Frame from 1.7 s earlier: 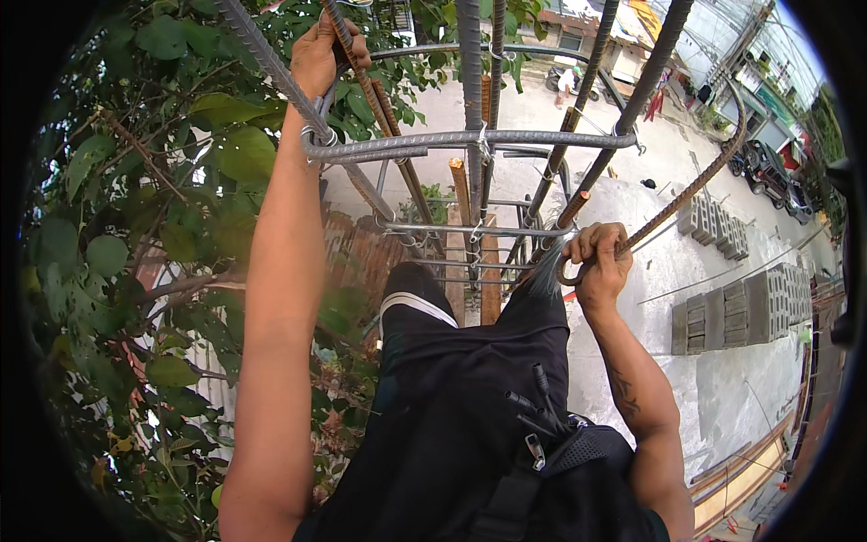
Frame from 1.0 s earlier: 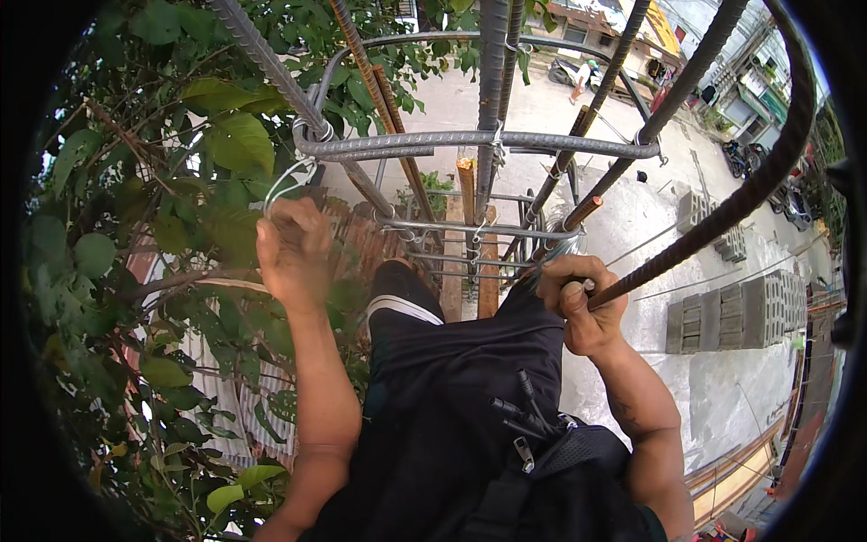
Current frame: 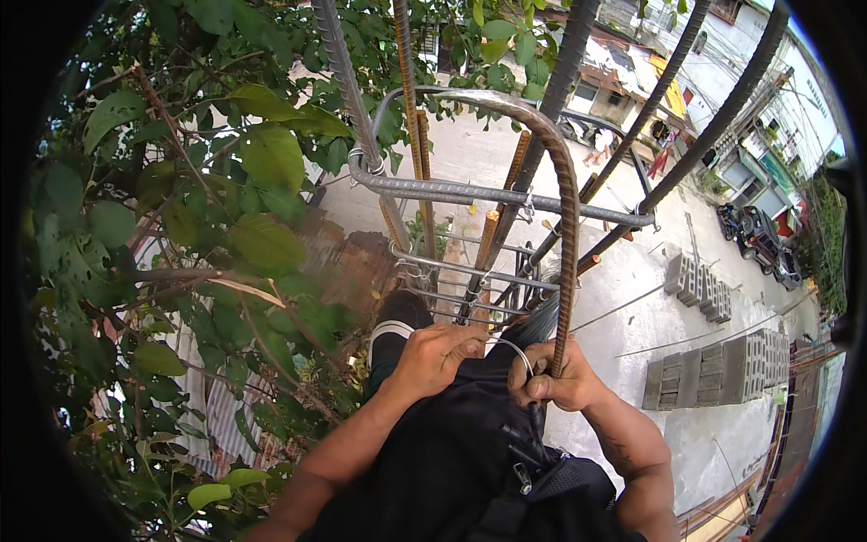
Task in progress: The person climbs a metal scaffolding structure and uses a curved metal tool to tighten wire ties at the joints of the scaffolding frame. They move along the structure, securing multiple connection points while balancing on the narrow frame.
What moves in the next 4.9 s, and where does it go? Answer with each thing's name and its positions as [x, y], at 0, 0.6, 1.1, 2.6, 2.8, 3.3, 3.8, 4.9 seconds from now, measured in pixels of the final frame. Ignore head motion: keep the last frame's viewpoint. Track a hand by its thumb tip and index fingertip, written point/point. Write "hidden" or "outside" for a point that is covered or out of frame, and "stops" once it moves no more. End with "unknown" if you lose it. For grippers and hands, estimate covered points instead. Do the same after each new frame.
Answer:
curved rusty rebar hook tool: [569, 224] [474, 269] [589, 222] [664, 131] [779, 209] [590, 142] [574, 118] [578, 133]
short piece of silver tie wire: [513, 348] [464, 323] [420, 181] hidden hidden hidden hidden [410, 115]
left hand: [478, 347]/[484, 333] [472, 336]/[483, 345] [443, 185]/[461, 191] [403, 131]/[419, 143] [407, 130]/[424, 146] [410, 134]/[417, 150] [409, 139]/[416, 148] [432, 125]/[453, 132]
right hand: [528, 392]/[517, 389] [536, 344]/[543, 317] [647, 384]/[638, 347] [680, 369]/[687, 320] [732, 384]/[734, 345] [644, 227]/[637, 230] [640, 206]/[636, 207] [632, 223]/[627, 211]

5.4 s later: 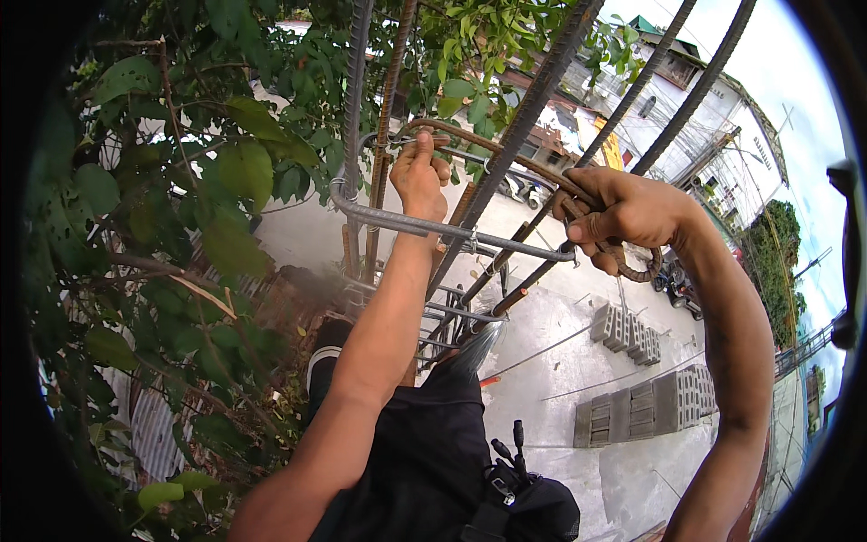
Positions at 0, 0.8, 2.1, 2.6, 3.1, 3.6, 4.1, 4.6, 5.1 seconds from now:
curved rusty rebar hook tool: [531, 165] [497, 184] [498, 230] [494, 227] [490, 208] [499, 213] [540, 158] [540, 97] [523, 155]
short piece of silver tie wire: [402, 140] [389, 144] [399, 144] [388, 139] [387, 137] [386, 134] [380, 130] [379, 132] [381, 138]
left hand: [422, 131]/[433, 138] [393, 148]/[433, 122] [408, 174]/[430, 157] [350, 98]/[383, 123] [377, 100]/[400, 132] [389, 106]/[394, 131] [387, 118]/[392, 130] stops
right hand: [576, 238]/[573, 227] [580, 226]/[569, 202] [576, 284]/[558, 268] [566, 286]/[548, 271] [555, 296]/[547, 256] [551, 297]/[553, 290] [590, 210]/[585, 189] [617, 128]/[621, 136] [591, 223]/[592, 190]

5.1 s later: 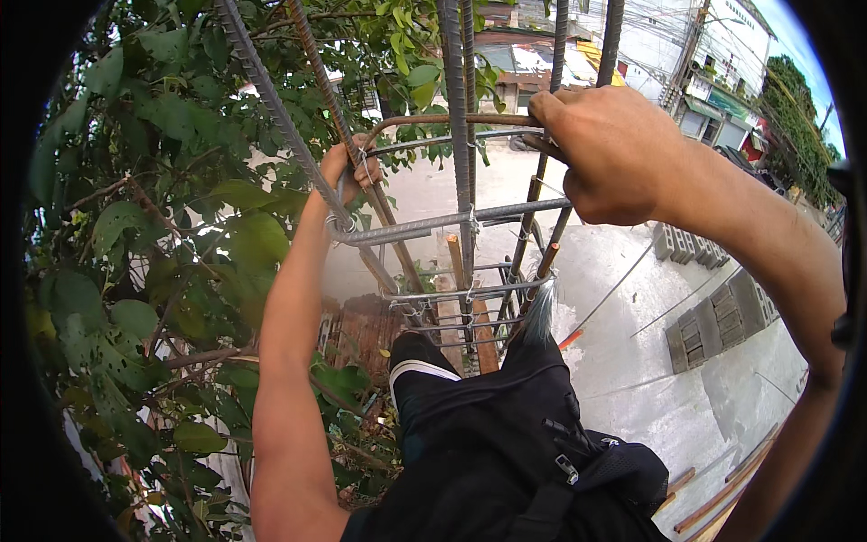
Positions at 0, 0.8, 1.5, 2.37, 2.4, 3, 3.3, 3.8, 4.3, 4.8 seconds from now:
curved rusty rebar hook tool: [482, 119] [477, 153] [458, 108] [481, 141] [481, 135] [478, 128] [480, 129] [470, 126] [487, 121] [492, 113]
left hand: [360, 135]/[369, 149] [366, 133]/[370, 149] [369, 131]/[375, 150] [353, 139]/[379, 153] [352, 138]/[379, 152] [310, 117]/[369, 149] [304, 113]/[347, 143] [336, 114]/[347, 144] [329, 119]/[341, 145] [327, 118]/[340, 145]
right hand: [581, 156]/[568, 123] [565, 193]/[531, 167] [582, 129]/[505, 91] [546, 114]/[534, 126] [545, 115]/[540, 138] [525, 108]/[573, 168] [510, 102]/[578, 162] [514, 98]/[563, 114] [531, 116]/[581, 132] [518, 109]/[547, 123]

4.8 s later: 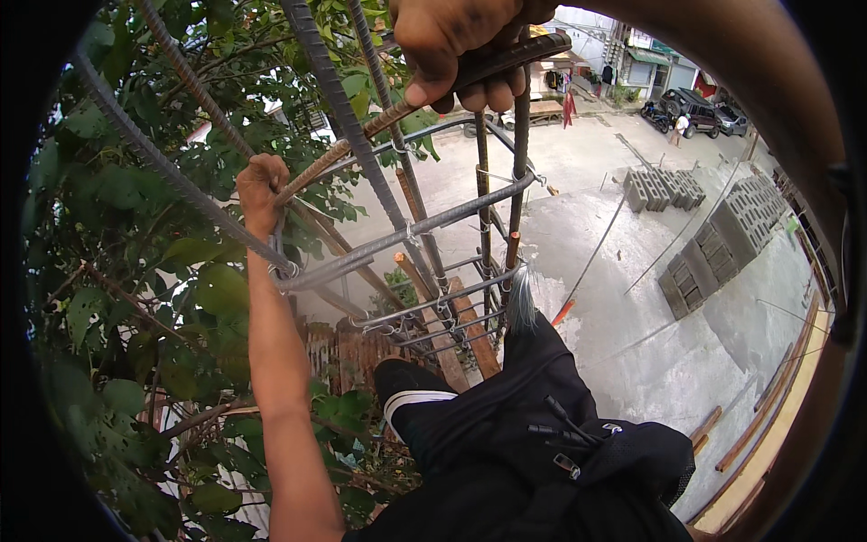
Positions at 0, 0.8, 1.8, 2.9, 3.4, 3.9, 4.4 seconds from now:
curved rusty rebar hook tool: [393, 115] [407, 209] [391, 209] [374, 120] [353, 110] [348, 80] [405, 185]
left hand: [250, 159]/[272, 181] [248, 156]/[276, 181] [262, 159]/[283, 181] [287, 154]/[293, 173] [289, 150]/[303, 162] [281, 154]/[291, 162] [257, 165]/[274, 186]
right hand: [420, 102]/[458, 108] [510, 205]/[511, 187] [518, 221]/[498, 187] [480, 109]/[456, 154] [431, 62]/[432, 100] [440, 70]/[408, 60] [521, 231]/[470, 179]

